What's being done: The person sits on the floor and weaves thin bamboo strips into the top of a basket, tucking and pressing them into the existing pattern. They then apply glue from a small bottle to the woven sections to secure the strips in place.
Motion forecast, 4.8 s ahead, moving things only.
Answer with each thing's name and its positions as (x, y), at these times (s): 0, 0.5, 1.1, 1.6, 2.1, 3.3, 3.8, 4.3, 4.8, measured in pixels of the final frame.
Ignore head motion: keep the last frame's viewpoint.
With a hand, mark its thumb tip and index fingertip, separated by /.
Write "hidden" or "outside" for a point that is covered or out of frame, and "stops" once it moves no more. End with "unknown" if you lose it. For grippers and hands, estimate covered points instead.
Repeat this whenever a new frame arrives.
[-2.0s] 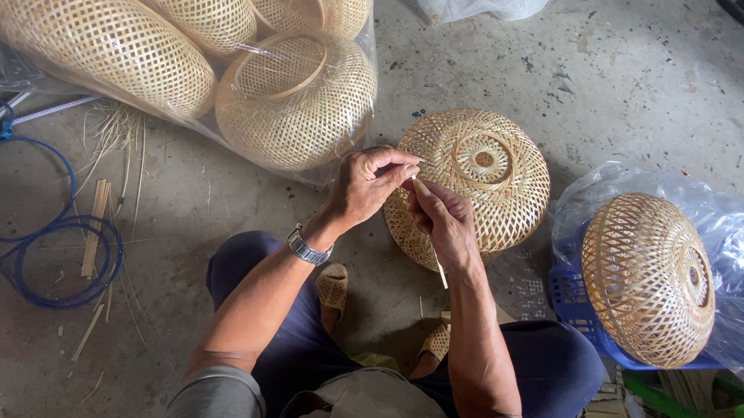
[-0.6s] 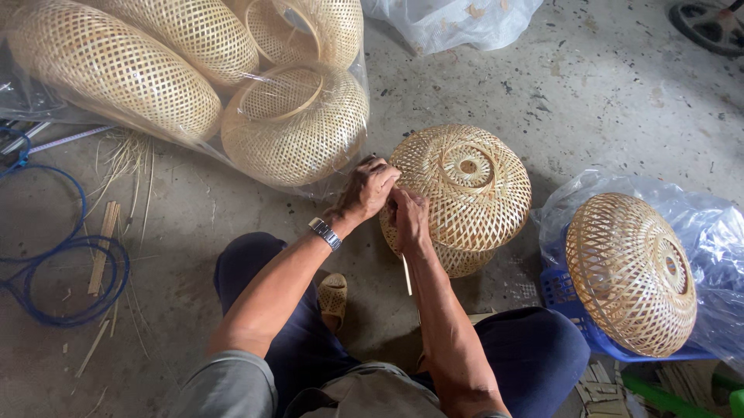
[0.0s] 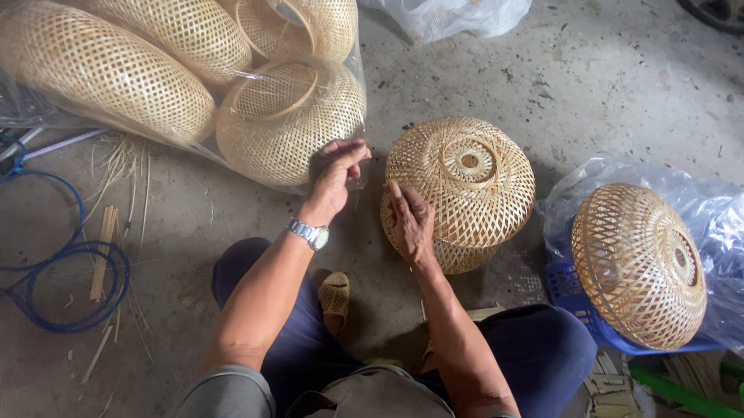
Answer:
round woven bamboo basket: (460, 181) (460, 181) (460, 181) (452, 191) stops
thin bamboo strip: (398, 203) (390, 280) stops
left hand: (365, 149)/(362, 147) (392, 177)/(393, 174) (404, 177)/(403, 174) (407, 190)/(384, 168) (407, 196)/(389, 174) (446, 196)/(438, 166) (438, 193)/(427, 162) stops
right hand: (389, 199)/(381, 197) (407, 194)/(398, 191) (430, 180)/(424, 190) (446, 165)/(447, 169) (444, 163)/(444, 173) (443, 161)/(442, 172) (453, 167)/(448, 164) (447, 171)/(449, 180) (444, 177)/(448, 178)

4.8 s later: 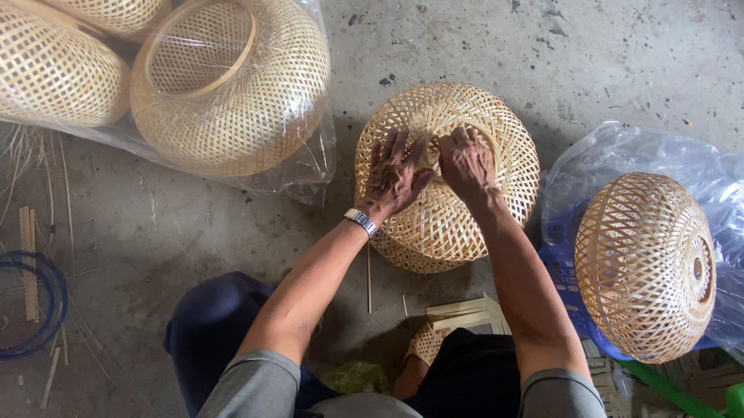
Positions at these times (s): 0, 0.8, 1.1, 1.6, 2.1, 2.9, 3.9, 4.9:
left hand: (435, 173)/(425, 132) (444, 134)/(420, 97) (433, 132)/(416, 99) (433, 138)/(420, 108) (412, 130)/(409, 97) (411, 135)/(389, 115) (406, 139)/(389, 109) (411, 135)/(389, 106)
right hand: (444, 150)/(450, 150) (498, 168)/(497, 166) (498, 169)/(497, 166) (498, 168)/(498, 166) (482, 154)/(479, 161) (446, 140)/(444, 149) (444, 153)/(440, 147) (455, 162)/(439, 148)

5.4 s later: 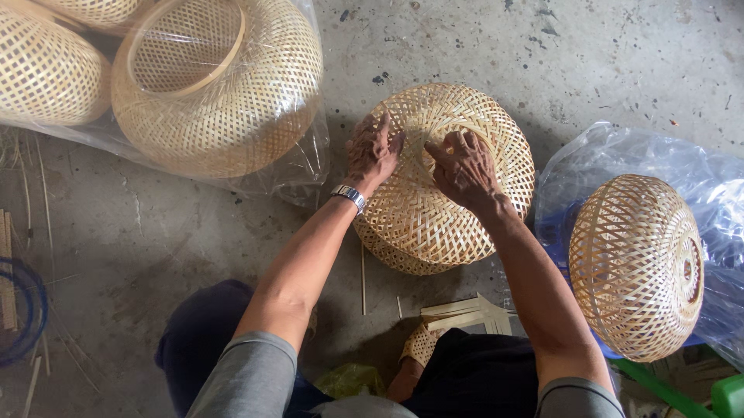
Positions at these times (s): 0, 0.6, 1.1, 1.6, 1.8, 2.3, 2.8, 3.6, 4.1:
round woven bamboo basket: (442, 172) (439, 170) (440, 171) (443, 172) (445, 171) (446, 163) (472, 104) (499, 143) (519, 149)
left hand: (401, 135)/(381, 110) (404, 136)/(361, 116) (408, 139)/(366, 117) (406, 141)/(369, 130) (389, 137)/(361, 128) (375, 137)/(373, 122) (373, 159)/(339, 81) (367, 386)/(249, 259) (254, 344)/(194, 204)
right hand: (444, 162)/(430, 147) (440, 146)/(427, 145) (434, 142)/(424, 144) (431, 142)/(423, 143) (457, 138)/(448, 139) (523, 158)/(555, 157) (604, 129)/(597, 106) (630, 136)/(604, 88) (657, 143)/(648, 90)

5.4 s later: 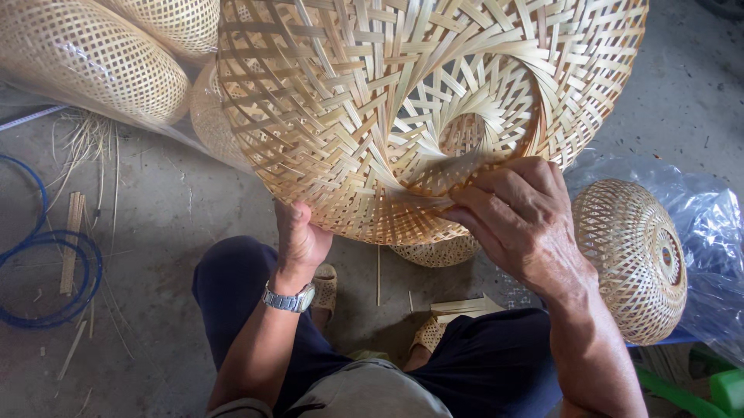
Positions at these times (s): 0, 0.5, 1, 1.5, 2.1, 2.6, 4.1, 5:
round woven bamboo basket: (430, 93) (434, 98) (431, 99) (441, 101) (440, 83) (436, 83) (472, 121) (444, 107)
left hand: (298, 213)/(306, 156) (313, 201)/(316, 157) (308, 188)/(324, 157) (322, 186)/(338, 163) (327, 202)/(328, 160) (332, 210)/(308, 156) (364, 236)/(330, 73) (381, 233)/(311, 137)
right hand: (450, 218)/(458, 192) (451, 222)/(457, 194) (445, 206)/(461, 181) (436, 203)/(464, 200) (471, 190)/(468, 183) (475, 208)/(467, 193) (562, 187)/(535, 142) (478, 176)/(499, 136)

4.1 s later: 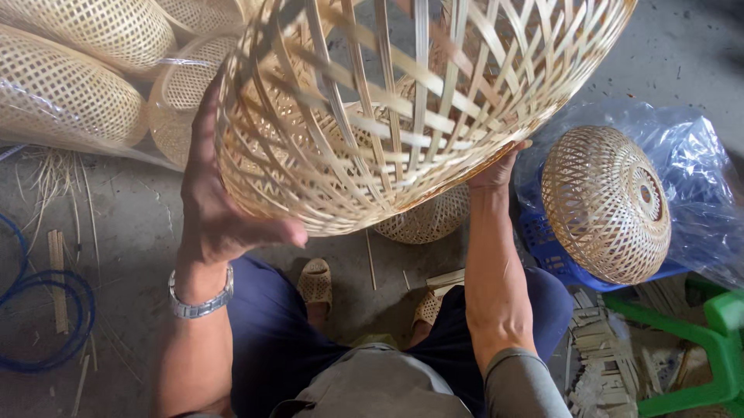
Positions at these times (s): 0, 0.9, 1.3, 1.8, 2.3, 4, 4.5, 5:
round woven bamboo basket: (413, 93) (379, 84) (390, 85) (400, 91) (378, 91) hidden (394, 109) (414, 76)
small glue bottle with red nozzle: hidden hidden hidden hidden hidden (569, 393) (593, 289) (534, 180)
left hand: (301, 235)/(229, 74) (333, 226)/(242, 142) (343, 237)/(249, 143) (346, 239)/(246, 148) (346, 232)/(253, 150) unknown
right hand: (524, 142)/(492, 101) (434, 149)/(449, 103) (429, 141)/(436, 107) (430, 142)/(435, 131) (464, 155)/(478, 128) (563, 372)/(573, 380) (576, 291)/(587, 287) (525, 190)/(530, 169)

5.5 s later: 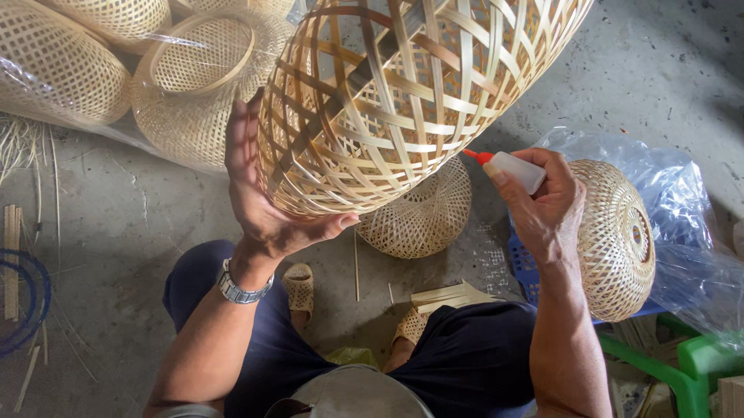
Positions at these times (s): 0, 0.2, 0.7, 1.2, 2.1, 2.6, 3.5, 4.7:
round woven bamboo basket: (413, 81) (419, 91) (431, 100) (430, 100) (430, 101) (429, 99) (419, 93) (390, 95)
small glue bottle with red nozzle: (511, 171) (504, 170) (499, 171) (499, 170) (501, 169) (498, 169) stops
left hand: (349, 227)/(243, 110) (355, 229)/(258, 116) (364, 236)/(275, 119) (365, 236)/(276, 124) (366, 237)/(280, 126) (365, 234)/(279, 124) (360, 226)/(273, 121) (342, 191)/(266, 104)
right hand: (495, 170)/(512, 160) (484, 169)/(506, 159) (477, 168)/(495, 163) (478, 167)/(495, 160) (479, 166)/(496, 159) (477, 167)/(492, 161) (475, 166)/(491, 158) (476, 163)/(494, 154)

